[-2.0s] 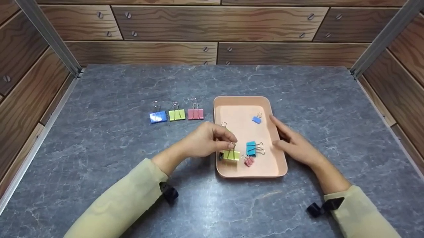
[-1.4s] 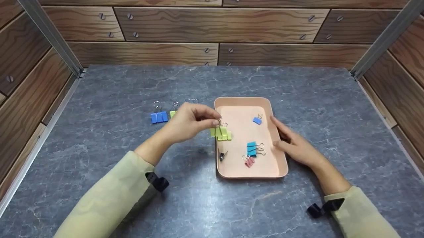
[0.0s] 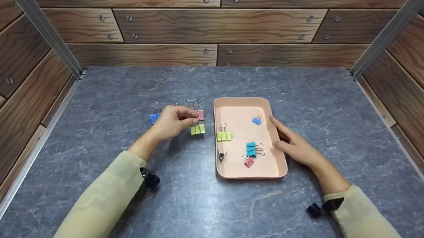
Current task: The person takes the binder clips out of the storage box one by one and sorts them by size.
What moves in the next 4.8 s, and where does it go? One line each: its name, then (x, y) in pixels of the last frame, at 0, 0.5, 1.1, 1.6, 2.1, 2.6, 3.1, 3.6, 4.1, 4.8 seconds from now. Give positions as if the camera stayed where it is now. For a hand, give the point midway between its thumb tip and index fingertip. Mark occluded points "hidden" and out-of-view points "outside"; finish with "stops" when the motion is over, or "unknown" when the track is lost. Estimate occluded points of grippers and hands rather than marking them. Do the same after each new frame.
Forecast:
left hand: (205, 123) (204, 126) (205, 128) (205, 128) (205, 127) (204, 123) (213, 117) (227, 118) (229, 122) (234, 128)

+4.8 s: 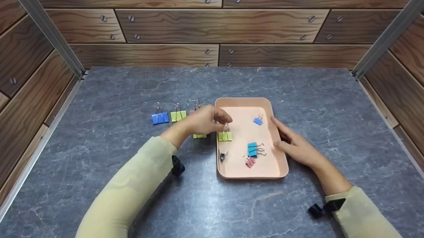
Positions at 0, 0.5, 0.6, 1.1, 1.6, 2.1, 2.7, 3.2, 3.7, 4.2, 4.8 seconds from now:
medium yellow-green binder clip: (225, 136) (225, 136) (225, 137) (225, 138) (228, 132) (224, 124) (200, 121) (184, 125) (178, 130) (177, 134) (177, 134)
left hand: (236, 129) (234, 131) (234, 130) (236, 130) (237, 124) (233, 117) (210, 114) (193, 119) (186, 123) (187, 128) (188, 128)

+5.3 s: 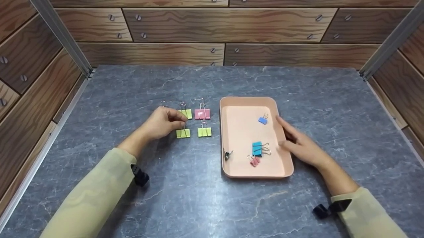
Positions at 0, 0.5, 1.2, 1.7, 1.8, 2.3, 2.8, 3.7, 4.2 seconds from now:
left hand: (193, 127) (194, 126) (192, 123) (195, 111) (200, 109) (241, 113) (267, 133) (271, 145) (272, 149)

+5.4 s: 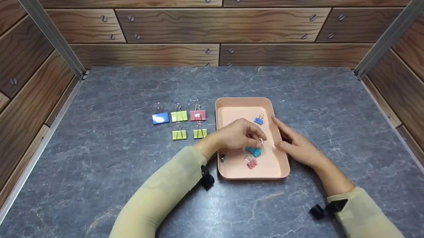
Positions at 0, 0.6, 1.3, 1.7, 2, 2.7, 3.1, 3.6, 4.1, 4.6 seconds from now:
medium teal binder clip: (254, 151) (255, 138) (237, 127) (215, 124) (200, 123) (169, 125) (162, 129) (160, 133) stops
left hand: (268, 146) (267, 132) (249, 120) (227, 116) (211, 116) (180, 119) (173, 122) (171, 126) stops

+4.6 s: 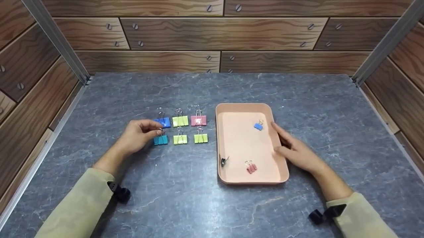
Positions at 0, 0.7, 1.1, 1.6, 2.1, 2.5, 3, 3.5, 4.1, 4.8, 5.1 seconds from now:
left hand: (170, 133) (170, 133) (170, 130) (188, 120) (227, 130) (239, 146) (237, 158) (235, 165) (234, 167) (238, 164) (238, 160)

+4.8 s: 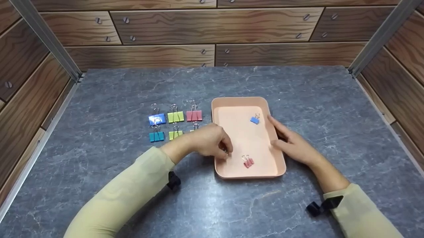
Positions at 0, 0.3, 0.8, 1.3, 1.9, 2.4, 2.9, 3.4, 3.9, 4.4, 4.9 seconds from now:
small teal binder clip: (225, 157) (226, 155) (227, 141) (212, 127) (199, 130) (197, 138) (196, 144) (197, 148) (197, 150) stops
left hand: (235, 158) (235, 154) (237, 138) (221, 123) (208, 126) (204, 135) (204, 140) (206, 145) (207, 147) (206, 147) (210, 136)

